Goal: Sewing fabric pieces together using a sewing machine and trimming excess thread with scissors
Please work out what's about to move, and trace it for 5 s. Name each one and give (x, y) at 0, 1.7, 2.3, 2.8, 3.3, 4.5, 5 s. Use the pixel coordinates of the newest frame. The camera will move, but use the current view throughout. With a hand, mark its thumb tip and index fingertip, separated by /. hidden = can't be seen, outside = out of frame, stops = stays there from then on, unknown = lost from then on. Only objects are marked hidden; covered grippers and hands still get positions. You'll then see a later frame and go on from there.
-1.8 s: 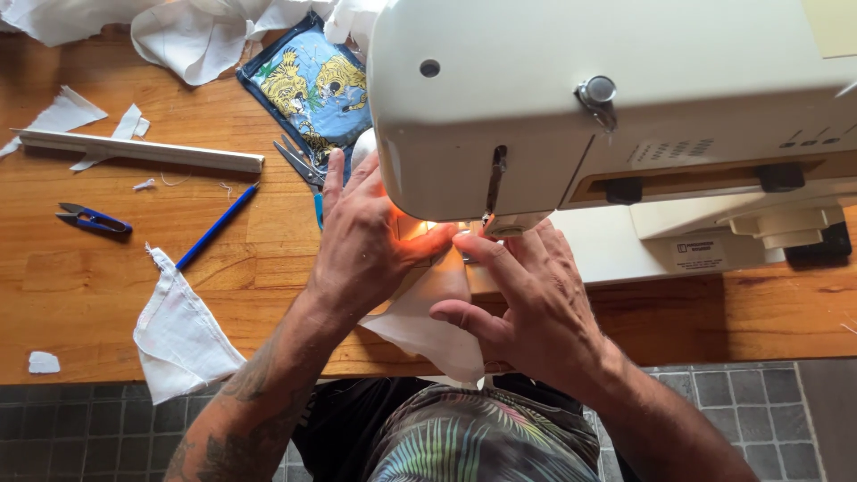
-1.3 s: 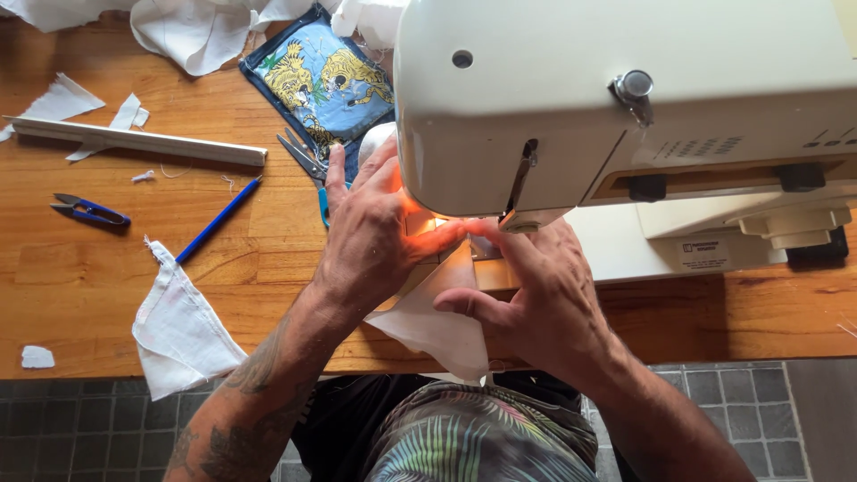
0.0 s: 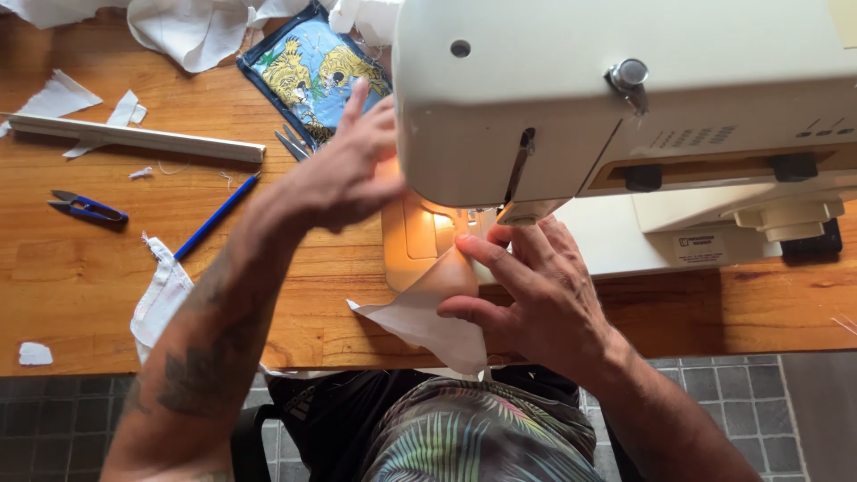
left hand: (421, 166)/(456, 164) (411, 74)/(424, 58) (403, 95)/(417, 73) unknown
right hand: (441, 310)/(464, 246) (451, 296)/(472, 241) (454, 294)/(471, 243) (454, 294)/(470, 244) (455, 292)/(467, 246) (457, 273)/(459, 244) (457, 271)/(460, 245)

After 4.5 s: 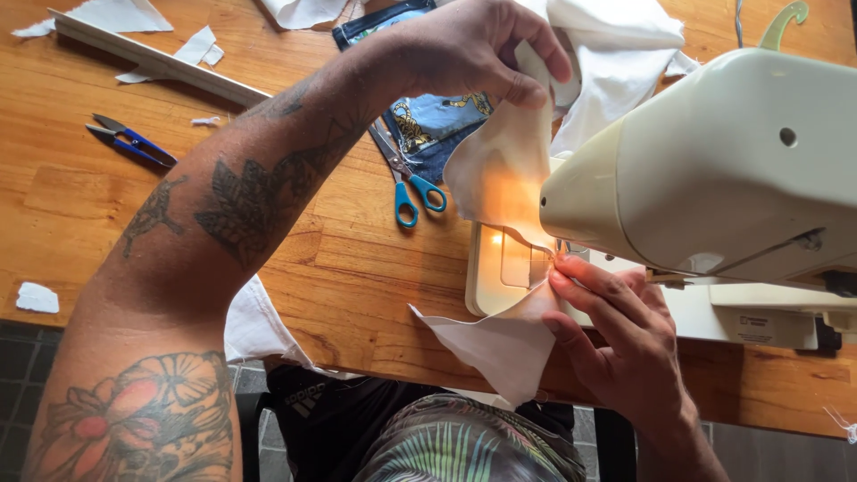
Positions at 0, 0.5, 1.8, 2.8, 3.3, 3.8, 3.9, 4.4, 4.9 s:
white fabric strip with triangular panels: (525, 311) (526, 311) (519, 314) (512, 309) (532, 312) (529, 313) (529, 314) (530, 316) (529, 329)
left hand: (541, 105)/(565, 78) (529, 93)/(558, 76) (548, 83)/(553, 85) (558, 58)/(566, 48) unknown
right hand: (549, 314)/(554, 285) (550, 312)/(556, 286) (550, 316)/(560, 286) (523, 346)/(567, 274) (527, 345)/(565, 281) (525, 346)/(565, 282) (525, 346)/(564, 282) (530, 348)/(565, 282) (554, 381)/(546, 371)

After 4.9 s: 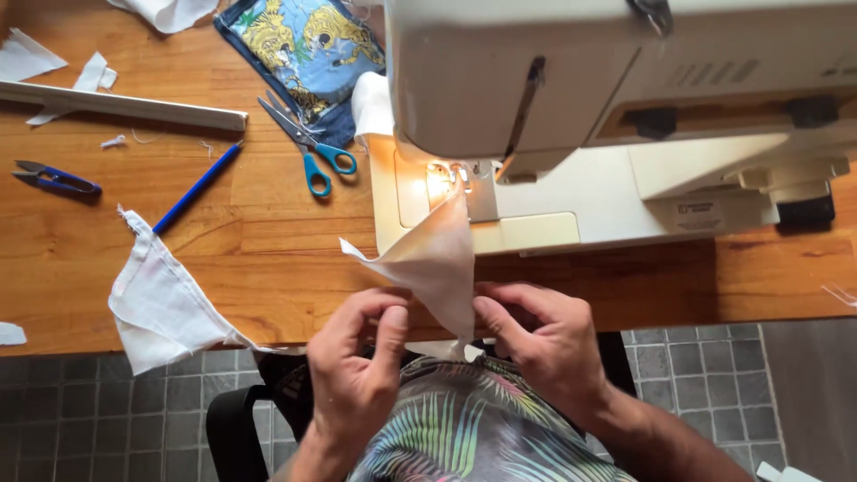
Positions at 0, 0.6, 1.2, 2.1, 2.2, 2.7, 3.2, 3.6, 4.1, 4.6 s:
white fabric strip with triangular panels: (437, 257) (437, 263) (433, 266) (432, 276) (423, 282) (416, 289) (418, 267) (416, 270) (420, 268) (424, 264)
left hand: (399, 314)/(404, 305) (468, 373)/(457, 345) (476, 387)/(457, 376) (476, 340)/(458, 335) (475, 342)/(457, 321) (456, 340)/(441, 291) (415, 198)/(392, 119) (422, 203)/(423, 157) (442, 220)/(425, 170) (446, 205)/(420, 165)
right hand: (480, 305)/(476, 298) (471, 326)/(464, 336) (470, 358)/(472, 372) (478, 367)/(483, 382) (487, 361)/(488, 366) (469, 367)/(452, 323) (463, 319)/(448, 320) (460, 340)/(447, 318) (463, 328)/(451, 319) (466, 309)/(450, 303)

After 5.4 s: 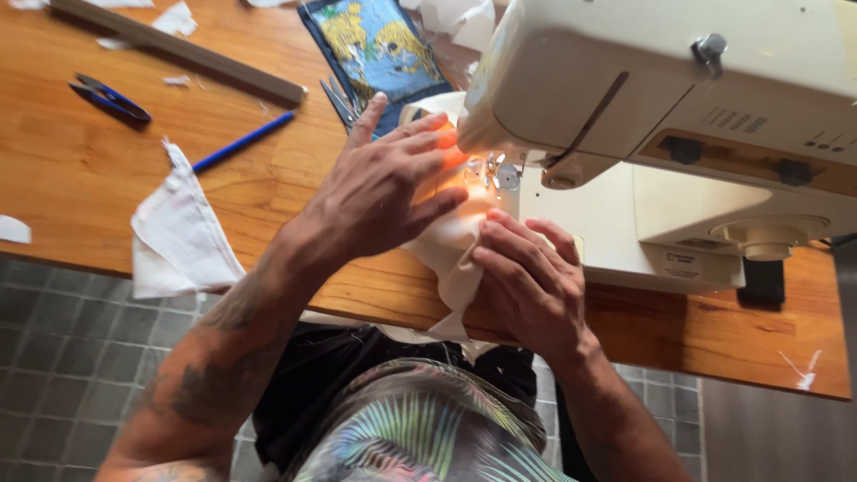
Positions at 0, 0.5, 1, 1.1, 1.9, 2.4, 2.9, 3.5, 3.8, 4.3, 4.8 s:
white fabric strip with triangular panels: (453, 241) (452, 243) (453, 237) (453, 236) (453, 228) (448, 221) (450, 205) (453, 204) (453, 205) (455, 202) (459, 198)
left hand: (468, 196)/(464, 158) (466, 187)/(480, 161) (464, 178)/(480, 140) (464, 177)/(476, 140) (452, 178)/(431, 122) (436, 176)/(404, 188) (428, 149)/(403, 163) (479, 293)/(471, 291) (456, 284)/(464, 280) (477, 279)/(494, 313) (467, 261)/(477, 319)
right hand: (480, 256)/(474, 253) (481, 258)/(476, 251) (485, 254)/(480, 244) (483, 254)/(481, 242) (486, 252)/(480, 255) (487, 255)/(480, 252) (488, 252)/(486, 245) (506, 265)/(493, 238) (500, 263)/(494, 238) (484, 283)/(495, 228) (488, 299)/(483, 284)

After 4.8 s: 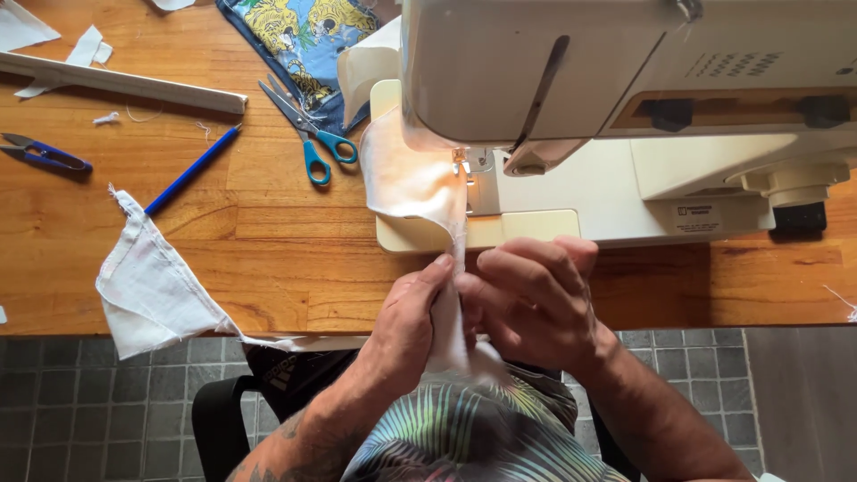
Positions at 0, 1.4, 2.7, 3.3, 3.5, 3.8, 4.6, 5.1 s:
white fabric strip with triangular panels: (423, 190) (445, 189) (437, 274) (434, 272) (434, 269) (434, 268) (438, 256) (438, 256)
left hand: (449, 254)/(470, 315) (416, 175)/(420, 141) (425, 136)/(418, 139) (420, 137)/(424, 101) (417, 131)/(426, 94) (415, 127)/(424, 94) (478, 192)/(450, 125) (460, 192)/(342, 128)
right hand: (470, 302)/(463, 284) (470, 250)/(451, 236) (462, 238)/(442, 212) (468, 243)/(450, 209) (467, 243)/(448, 207) (463, 244)/(447, 205) (708, 234)/(728, 227) (811, 203)/(846, 144)

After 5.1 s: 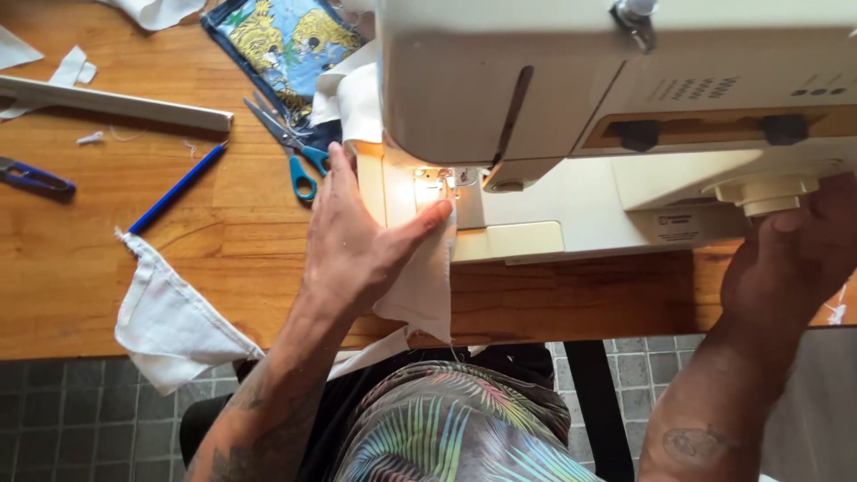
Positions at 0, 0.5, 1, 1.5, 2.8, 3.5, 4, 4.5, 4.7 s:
left hand: (446, 207)/(328, 145) (450, 213)/(349, 147) (449, 226)/(333, 155) (451, 245)/(362, 155) (460, 219)/(439, 147) (458, 202)/(446, 145) (456, 203)/(385, 72) (458, 201)/(442, 130) (461, 200)/(442, 131)
right hand: (783, 214)/(814, 156) (766, 213)/(782, 221) (760, 201)/(798, 166) (761, 207)/(783, 213) (775, 218)/(807, 137) (786, 214)/(814, 146) (773, 205)/(810, 144) (767, 187)/(807, 136) (768, 183)/(815, 132)

